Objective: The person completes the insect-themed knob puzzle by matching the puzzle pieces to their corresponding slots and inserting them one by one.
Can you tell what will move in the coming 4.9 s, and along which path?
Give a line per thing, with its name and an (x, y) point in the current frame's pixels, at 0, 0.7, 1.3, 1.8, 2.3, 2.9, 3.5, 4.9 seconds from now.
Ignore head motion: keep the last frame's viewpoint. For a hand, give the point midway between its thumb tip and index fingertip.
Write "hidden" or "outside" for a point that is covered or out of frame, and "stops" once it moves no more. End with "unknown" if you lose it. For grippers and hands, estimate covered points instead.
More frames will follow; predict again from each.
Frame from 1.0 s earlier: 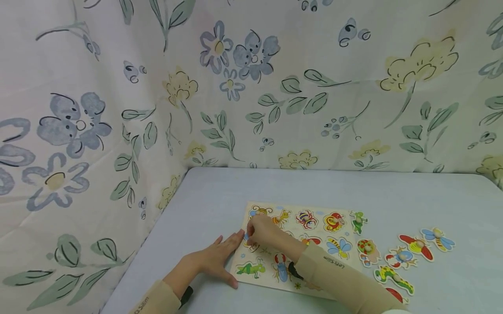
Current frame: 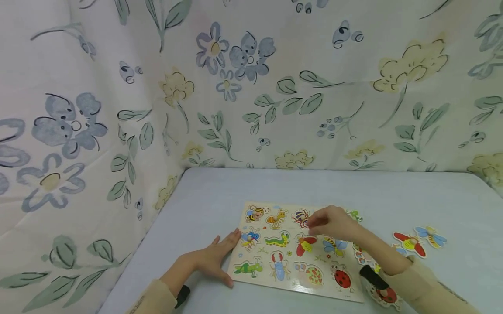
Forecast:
green caterpillar puzzle piece: (388, 275) (388, 275) (388, 275) (387, 276) (385, 274) (374, 269) (355, 259) (298, 238)
right hand: (307, 232) (373, 252) (388, 274) (391, 282) (390, 280) (371, 269) (355, 260) (299, 239)

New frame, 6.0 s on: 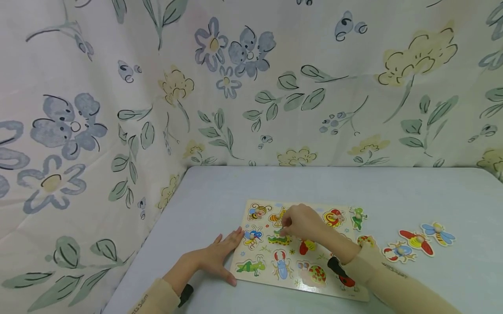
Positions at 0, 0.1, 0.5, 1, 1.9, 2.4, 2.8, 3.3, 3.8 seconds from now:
right hand: (282, 235) (282, 236) (279, 241) (275, 242) (275, 243) (276, 242) (281, 244) (308, 239) (322, 242)

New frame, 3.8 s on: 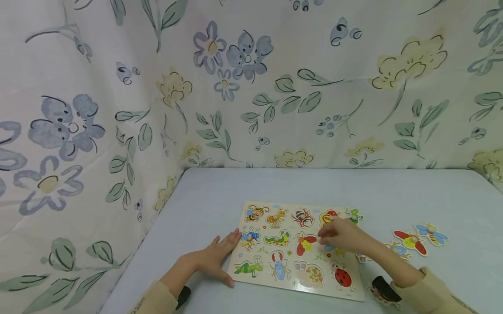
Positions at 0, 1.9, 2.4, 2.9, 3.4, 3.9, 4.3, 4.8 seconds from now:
red-winged firefly puzzle piece: (410, 242) (410, 241) (410, 242) (410, 242) (398, 237) (369, 240) (355, 244) (342, 246)
right hand: (318, 242) (408, 238) unknown

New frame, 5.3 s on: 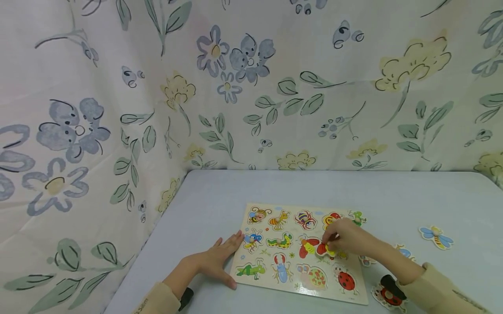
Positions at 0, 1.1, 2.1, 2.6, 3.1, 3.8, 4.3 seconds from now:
red-winged firefly puzzle piece: (329, 249) (309, 248) stops
right hand: (324, 249) (304, 247) (307, 246) (329, 239) (347, 239) (389, 229) (417, 228)

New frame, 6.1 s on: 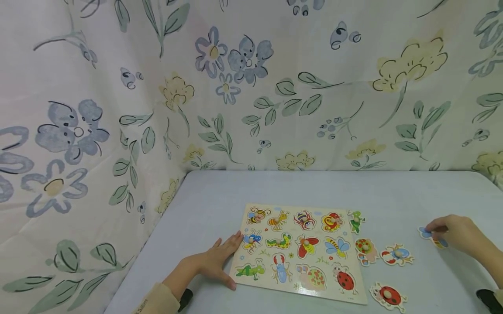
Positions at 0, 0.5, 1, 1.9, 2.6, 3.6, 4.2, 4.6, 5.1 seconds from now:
blue-winged dragonfly puzzle piece: hidden (410, 234) (387, 238) (366, 246) (346, 249) (336, 248) stops

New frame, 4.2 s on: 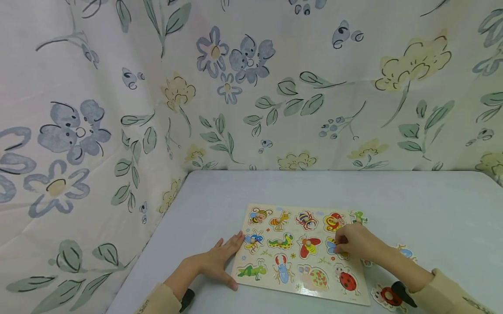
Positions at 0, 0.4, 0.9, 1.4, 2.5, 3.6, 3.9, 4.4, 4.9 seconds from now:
green grasshopper puzzle piece: (359, 218) (359, 218) (359, 218) (359, 218) (357, 224) (347, 239) (342, 245) (331, 252) (317, 254)
right hand: (335, 251) (336, 251) (348, 249) (366, 230) (357, 224) (347, 238) (342, 243) (334, 251) (319, 257)

